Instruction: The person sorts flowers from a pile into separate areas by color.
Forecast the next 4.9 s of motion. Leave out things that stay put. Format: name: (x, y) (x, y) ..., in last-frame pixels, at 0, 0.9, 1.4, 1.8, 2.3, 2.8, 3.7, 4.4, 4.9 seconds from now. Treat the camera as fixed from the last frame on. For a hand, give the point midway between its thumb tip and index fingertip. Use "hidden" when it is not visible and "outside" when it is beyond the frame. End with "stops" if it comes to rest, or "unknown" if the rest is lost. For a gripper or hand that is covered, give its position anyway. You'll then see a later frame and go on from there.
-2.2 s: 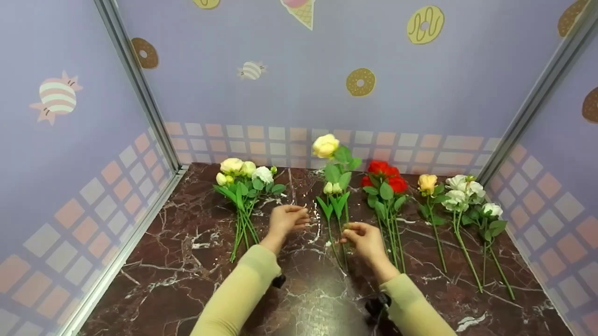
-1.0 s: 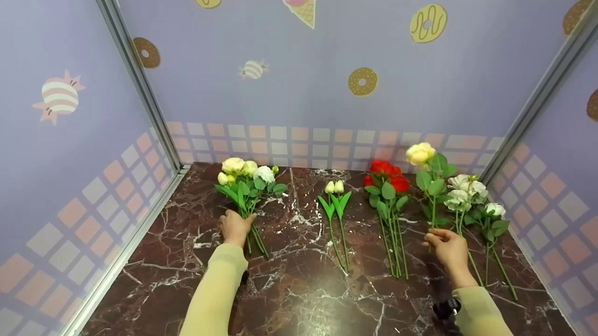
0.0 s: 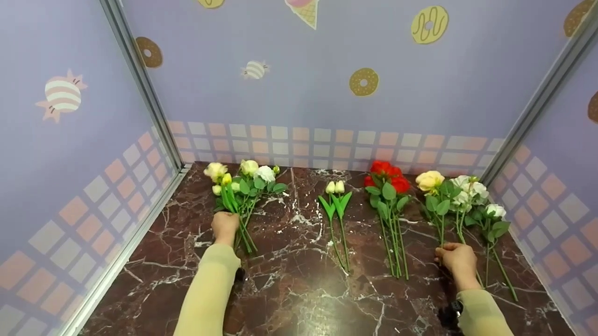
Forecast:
yellow rose with many leaves: (437, 209) (423, 211) stops
white tulip: (231, 212) (225, 206) (231, 204) (237, 202) (261, 195) (290, 195) (316, 198) (335, 206) (339, 213)
left hand: (234, 216) (232, 205) (239, 203) (242, 201) (265, 199) (294, 204) (320, 210) (291, 205) (255, 197)
right hand: (437, 243) (435, 247) (433, 247) (434, 238) (403, 223) (361, 225) (318, 236) (336, 236) (339, 241)

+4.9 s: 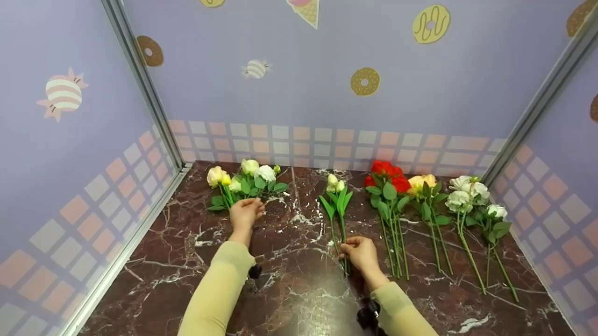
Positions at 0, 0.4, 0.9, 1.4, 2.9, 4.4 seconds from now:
yellow tulip: (233, 209) (233, 209) (232, 207) (231, 208) (251, 184) (328, 197)
left hand: (256, 196) (233, 201) (237, 216) (231, 217) (255, 193) (323, 210)
right hand: (340, 240) (339, 243) (340, 248) (340, 248) (340, 239) (326, 234)

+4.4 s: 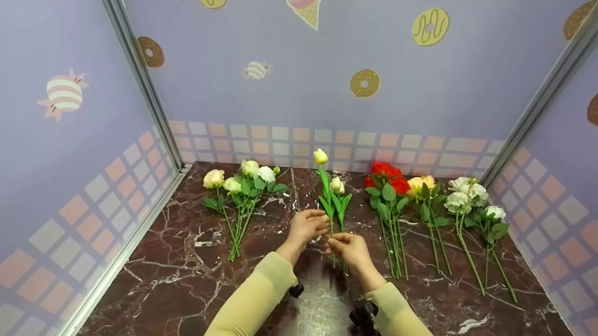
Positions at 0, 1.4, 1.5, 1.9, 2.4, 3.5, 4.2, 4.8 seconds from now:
yellow tulip: (328, 198) (353, 220) stops
pale yellow rose: (223, 207) (223, 207) (223, 207) (224, 207) (225, 207) (258, 188) (304, 192) (320, 194)
left hand: (323, 211) (223, 215) (226, 217) (230, 219) (230, 213) (265, 200) (309, 209) (313, 212)
right hand: (326, 235) (347, 243) (348, 243) (348, 243) (348, 242) (336, 235) (316, 233) (323, 235)

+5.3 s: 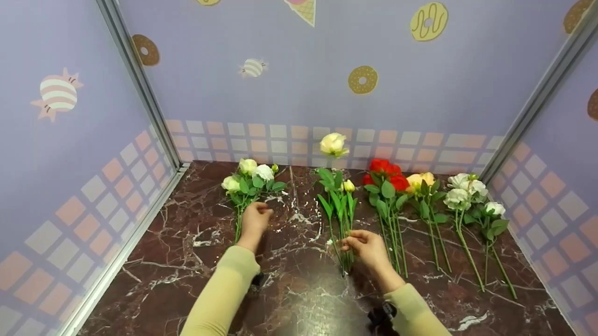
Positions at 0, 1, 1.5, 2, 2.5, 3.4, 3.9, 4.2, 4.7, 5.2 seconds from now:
pale yellow rose: (338, 189) (429, 191) (434, 203) (431, 207) stops
white flower sprig with bud: (256, 197) (255, 197) (256, 198) (257, 198) (259, 197) (274, 189) (296, 182) (309, 182) (323, 180) (335, 179)
left hand: (267, 205) (245, 223) (246, 224) (251, 225) (255, 219) (277, 213) (306, 213) (320, 214) (333, 217) (323, 215)
right hand: (344, 232) (424, 229) (438, 239) (439, 242) (439, 238) (385, 230) (340, 234) (325, 234) (326, 238) (340, 235)

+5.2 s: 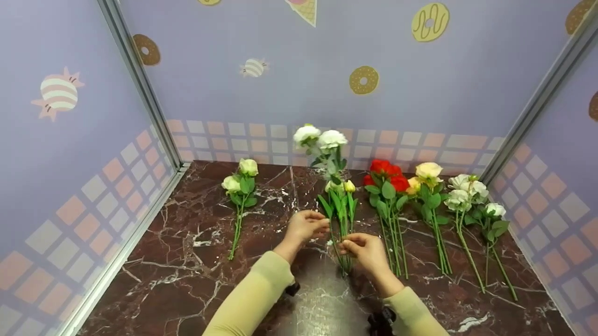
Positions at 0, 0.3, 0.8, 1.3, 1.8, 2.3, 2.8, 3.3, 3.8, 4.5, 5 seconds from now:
white flower sprig with bud: (335, 180) (360, 179) (407, 182) (461, 192) (488, 210) (486, 216) (487, 219) stops
cream white rose: (238, 208) (238, 208) (238, 208) (238, 208) (236, 206) (237, 207) (235, 207) (230, 201) (230, 196) (251, 192) (279, 190)
left hand: (324, 216) (291, 209) (240, 209) (236, 222) (235, 222) (239, 216) (233, 212) (233, 209) (238, 206) (258, 203) (284, 203)
right hand: (340, 236) (360, 233) (403, 233) (446, 241) (472, 257) (476, 265) (475, 271) (477, 269) (480, 261) (412, 224) (344, 226)

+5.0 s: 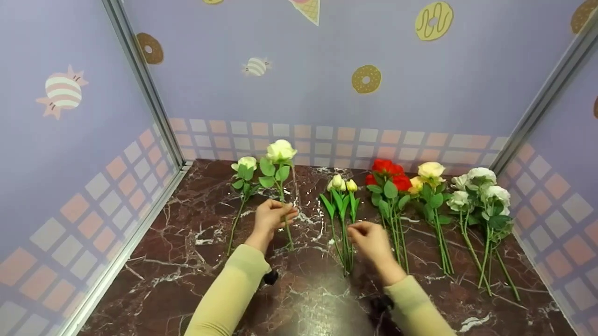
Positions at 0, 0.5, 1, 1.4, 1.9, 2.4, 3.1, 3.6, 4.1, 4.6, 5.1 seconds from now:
cream white rose: (281, 189) (298, 191) (298, 193) (295, 198) (292, 210) stops
cream white rose: (244, 201) (244, 201) (244, 201) (244, 201) (244, 201) (245, 201) (251, 191) (280, 178) (298, 187) (303, 199) (302, 205)
left hand: (286, 202) (304, 204) (300, 202) (259, 197) (238, 219) (234, 222) (253, 210) (280, 204) (297, 213) (283, 210) (255, 203)
right hand: (346, 225) (309, 232) (299, 232) (295, 231) (293, 238) (290, 237) (293, 235) (281, 230) (292, 235) (295, 241) (296, 244)

